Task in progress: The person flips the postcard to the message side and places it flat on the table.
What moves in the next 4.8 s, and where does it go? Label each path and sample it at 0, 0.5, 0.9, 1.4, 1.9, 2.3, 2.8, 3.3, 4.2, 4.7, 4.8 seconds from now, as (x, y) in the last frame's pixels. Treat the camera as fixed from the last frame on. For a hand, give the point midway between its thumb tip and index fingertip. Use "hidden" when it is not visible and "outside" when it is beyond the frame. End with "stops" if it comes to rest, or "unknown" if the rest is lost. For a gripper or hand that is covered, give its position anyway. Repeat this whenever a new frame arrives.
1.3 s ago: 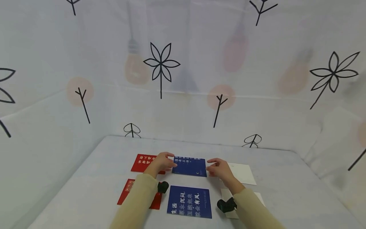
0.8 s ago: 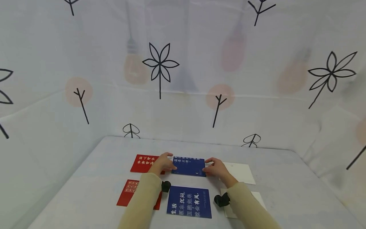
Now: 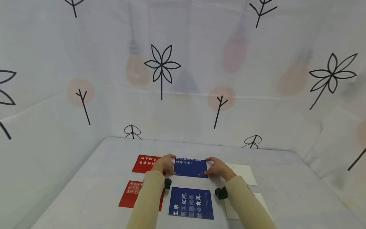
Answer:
blue postcard with small white text: (190, 168) (191, 167) (191, 166) (192, 165) (190, 164) (191, 162) (191, 160) (192, 160) (192, 162) stops
right hand: (211, 168) (212, 168) (212, 167) (212, 166) (212, 166) (212, 164) stops

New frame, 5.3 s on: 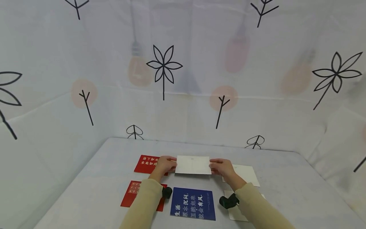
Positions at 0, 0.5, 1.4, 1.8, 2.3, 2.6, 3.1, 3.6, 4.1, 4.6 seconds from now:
left hand: (182, 162) (182, 165) (182, 166) (182, 164) (182, 163) (183, 163) (183, 167) (183, 170) (182, 177) (180, 182)
right hand: (216, 164) (215, 168) (215, 171) (215, 169) (214, 168) (214, 169) (213, 171) (212, 176) (210, 181) (211, 186)

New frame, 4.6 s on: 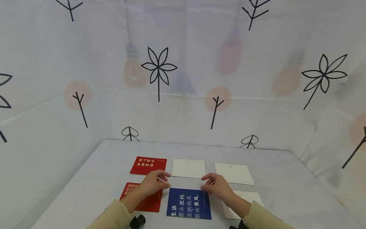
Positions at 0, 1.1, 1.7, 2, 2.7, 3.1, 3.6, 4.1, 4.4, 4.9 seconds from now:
blue postcard with large white text: (189, 204) (189, 204) (189, 203) (189, 203) (189, 202) (189, 201) (190, 195) (190, 190) (191, 187) (192, 186)
left hand: (176, 182) (175, 197) (175, 198) (175, 199) (175, 198) (174, 197) (174, 195) (176, 190) (176, 187) (176, 187)
right hand: (207, 185) (211, 198) (212, 200) (212, 200) (213, 198) (213, 201) (215, 195) (217, 190) stops

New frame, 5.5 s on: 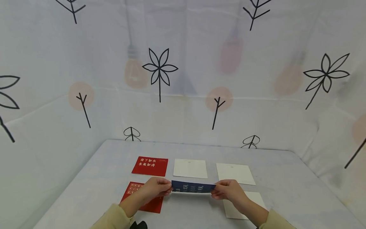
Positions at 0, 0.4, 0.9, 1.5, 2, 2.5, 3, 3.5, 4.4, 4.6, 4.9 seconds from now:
blue postcard with large white text: (193, 187) (192, 187) (192, 191) (191, 194) (191, 195) (191, 199) (191, 200) (190, 200) (187, 198) stops
left hand: (178, 187) (177, 186) (178, 187) (177, 189) (178, 191) (178, 195) (178, 196) (178, 196) (175, 189) (173, 186) (167, 184)
right hand: (218, 189) (217, 189) (216, 191) (216, 191) (215, 194) (215, 197) (215, 199) (215, 199) (211, 190) (208, 189) (204, 188)

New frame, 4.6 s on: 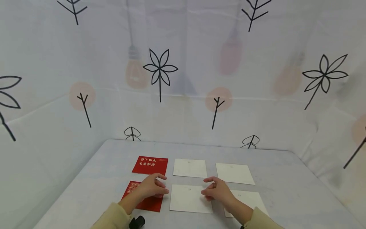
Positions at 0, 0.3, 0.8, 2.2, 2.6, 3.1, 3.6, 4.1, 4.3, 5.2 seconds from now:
red postcard with two lines of white text: (150, 165) (150, 165) (150, 165) (150, 165) (150, 165) (151, 165) (151, 165) (152, 162) (152, 161) (148, 157)
left hand: (173, 186) (167, 183) (160, 178) (143, 166) (141, 163) (141, 165) (140, 168) (140, 164) (140, 162) (136, 157)
right hand: (208, 189) (203, 187) (195, 184) (176, 170) (174, 165) (170, 166) (170, 165) (173, 160) (173, 160) (170, 158)

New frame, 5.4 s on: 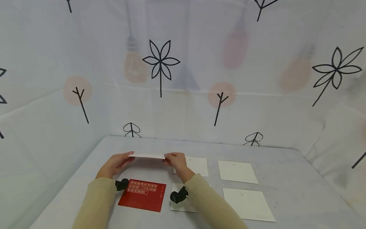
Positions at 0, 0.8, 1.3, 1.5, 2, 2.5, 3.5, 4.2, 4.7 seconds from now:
red postcard with two lines of white text: (148, 156) (150, 158) (151, 160) stops
left hand: (136, 154) (139, 156) (141, 158) (140, 160) (141, 161) (140, 157) (135, 168) (133, 185) (133, 190)
right hand: (170, 156) (171, 158) (172, 161) (172, 163) (171, 165) (170, 163) (163, 175) (161, 188) (165, 192)

